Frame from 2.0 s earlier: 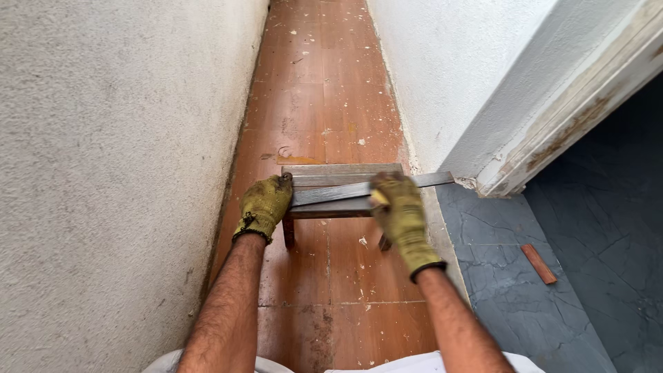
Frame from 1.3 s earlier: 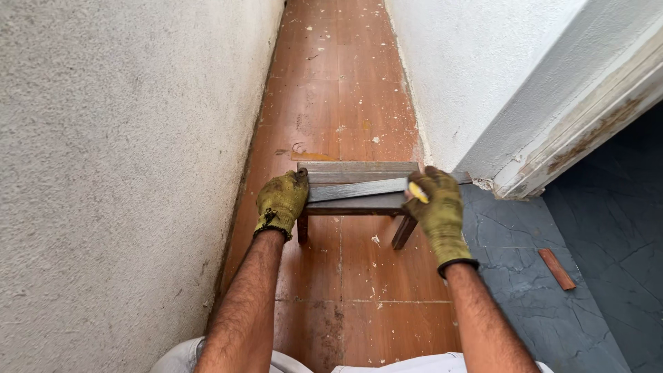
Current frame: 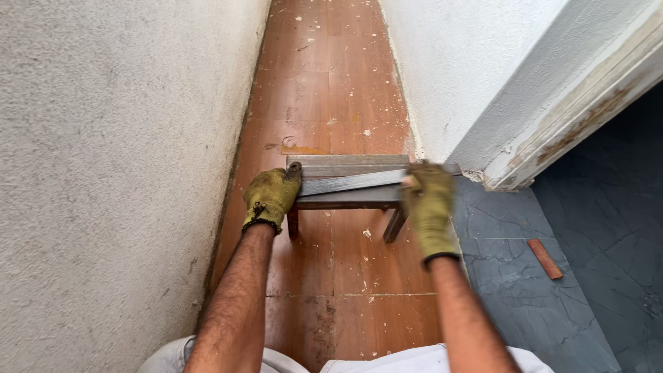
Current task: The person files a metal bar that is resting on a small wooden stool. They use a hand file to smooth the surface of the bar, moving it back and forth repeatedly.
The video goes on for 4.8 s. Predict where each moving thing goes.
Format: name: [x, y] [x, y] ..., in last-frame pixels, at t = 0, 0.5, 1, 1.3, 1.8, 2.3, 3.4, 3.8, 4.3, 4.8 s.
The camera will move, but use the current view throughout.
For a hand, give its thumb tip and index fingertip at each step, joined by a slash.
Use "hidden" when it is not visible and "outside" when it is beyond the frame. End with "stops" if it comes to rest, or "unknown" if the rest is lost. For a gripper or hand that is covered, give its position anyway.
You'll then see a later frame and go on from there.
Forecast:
yellow-orange abrasive disc: [413, 182] [442, 178] [385, 187] [378, 184] [424, 176] [443, 175] [450, 173] [335, 196] [304, 197] [392, 171]
left hand: [297, 165]/[286, 184] [290, 163]/[284, 183] [287, 163]/[284, 182] [290, 163]/[283, 183] [287, 162]/[283, 180] [288, 161]/[282, 180] [291, 164]/[282, 180] [291, 159]/[283, 173] stops
right hand: [401, 182]/[405, 169] [426, 184]/[425, 168] [381, 185]/[377, 174] [375, 183]/[372, 173] [409, 183]/[412, 166] [424, 179]/[427, 164] [439, 169]/[439, 159] [332, 206]/[324, 187] [294, 199]/[287, 174] [377, 175]/[382, 162]

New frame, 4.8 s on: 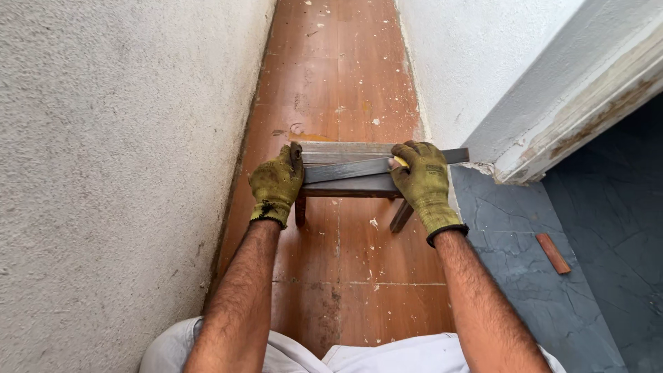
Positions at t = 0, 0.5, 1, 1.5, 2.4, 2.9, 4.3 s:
flat metal bar: [373, 167] [377, 168] [377, 165] [381, 169] [383, 165] [377, 170] [392, 161]
yellow-orange abrasive disc: [403, 163] [328, 163] [356, 153] [334, 181] [399, 171] [348, 180] [426, 171]
left hand: [298, 150]/[290, 159] [301, 149]/[293, 163] [299, 147]/[295, 159] [298, 143]/[294, 162] [306, 167]/[284, 148] [295, 167]/[288, 174] [335, 198]/[317, 149]
right hand: [388, 167]/[394, 153] [319, 153]/[317, 139] [345, 141]/[340, 124] [332, 181]/[331, 165] [387, 167]/[389, 159] [338, 179]/[337, 166] [409, 174]/[414, 162]

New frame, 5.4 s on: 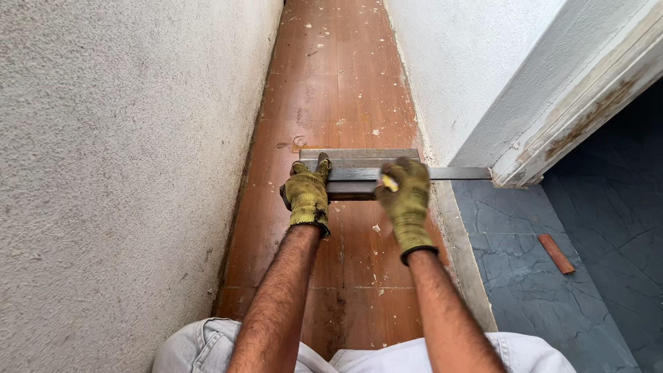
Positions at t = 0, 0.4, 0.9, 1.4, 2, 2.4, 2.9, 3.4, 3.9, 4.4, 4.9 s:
yellow-orange abrasive disc: [392, 182] [403, 182] [394, 184] [413, 180] [358, 189] [388, 178] [400, 180] [390, 180] [393, 185] [396, 188] [412, 187]
left hand: [315, 193]/[323, 153] [316, 195]/[322, 152] [317, 198]/[308, 150] stops
right hand: [373, 189]/[378, 173] [386, 185]/[388, 171] [382, 184]/[384, 174] [391, 179]/[394, 171] [351, 192]/[357, 181] [378, 177]/[384, 172] [388, 177]/[393, 168] [383, 179]/[389, 168] [381, 182]/[389, 168] [386, 179]/[391, 174] [400, 181]/[406, 174]

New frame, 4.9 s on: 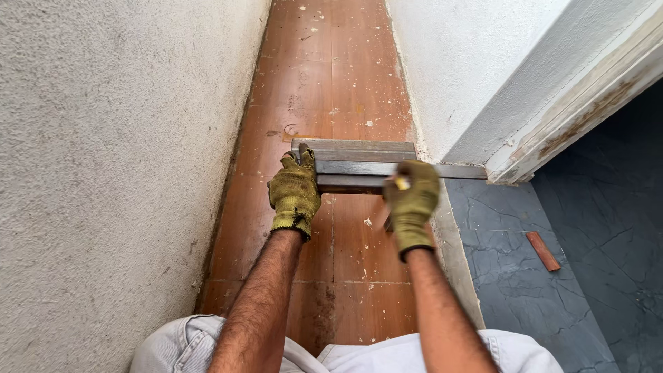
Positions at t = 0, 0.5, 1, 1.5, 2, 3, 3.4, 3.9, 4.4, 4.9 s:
yellow-orange abrasive disc: [404, 183] [425, 178] [410, 171] [352, 173] [324, 175] [410, 171] [402, 166] [382, 173] [353, 170] [329, 170]
right hand: [392, 177]/[398, 170] [413, 170]/[415, 166] [399, 173]/[402, 160] [350, 172]/[345, 161] [318, 178]/[320, 164] [402, 181]/[420, 161] [352, 183]/[364, 168] [366, 174]/[387, 153] [341, 182]/[342, 162] [321, 180]/[324, 157]

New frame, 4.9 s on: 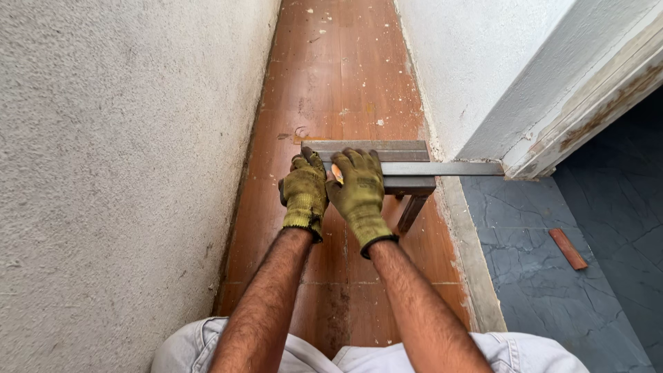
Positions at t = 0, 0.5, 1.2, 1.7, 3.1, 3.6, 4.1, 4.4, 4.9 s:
yellow-orange abrasive disc: [341, 173] [395, 178] [345, 181] [384, 177] [353, 189] [375, 190] [360, 186] [358, 177] [364, 184]
left hand: [320, 187]/[304, 149] [281, 185]/[297, 153] [321, 200]/[296, 160] [327, 199]/[299, 159] [332, 202]/[311, 149] [328, 203]/[315, 154] [326, 203]/[313, 153] [328, 205]/[315, 154] [333, 204]/[316, 154]
right hand: [333, 184]/[336, 161] [385, 180]/[389, 163] [342, 185]/[343, 167] [376, 179]/[378, 166] [346, 198]/[346, 177] [368, 198]/[366, 176] [350, 191]/[346, 172] [349, 176]/[356, 161] [359, 185]/[364, 166]

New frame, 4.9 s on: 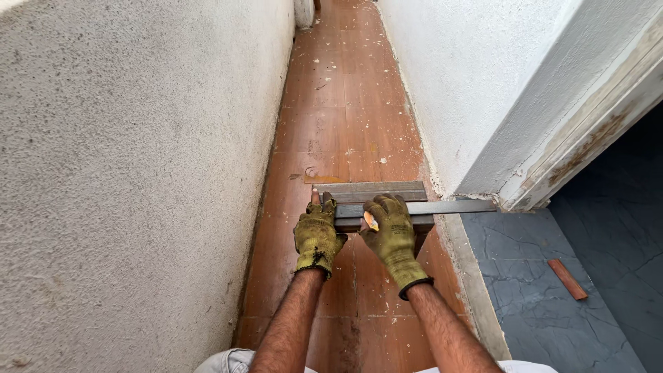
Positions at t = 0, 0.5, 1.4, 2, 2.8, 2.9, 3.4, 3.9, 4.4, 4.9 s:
yellow-orange abrasive disc: [372, 221] [384, 216] [385, 220] [389, 215] [378, 219] [378, 217] [383, 215] [381, 217] [393, 218] [356, 222]
left hand: [344, 240]/[327, 194] [348, 244]/[329, 195] [349, 244]/[328, 195] [349, 244]/[330, 194] [350, 244]/[329, 193] [349, 244]/[329, 194] [330, 240]/[331, 194] [337, 234]/[334, 190] stops
right hand: [368, 222]/[372, 204] [378, 218]/[384, 205] [377, 222]/[380, 207] [380, 227]/[381, 211] [368, 224]/[368, 208] [371, 219]/[376, 204] [372, 219]/[377, 204] [375, 227]/[372, 207] [387, 220]/[386, 204] [353, 231]/[354, 210]

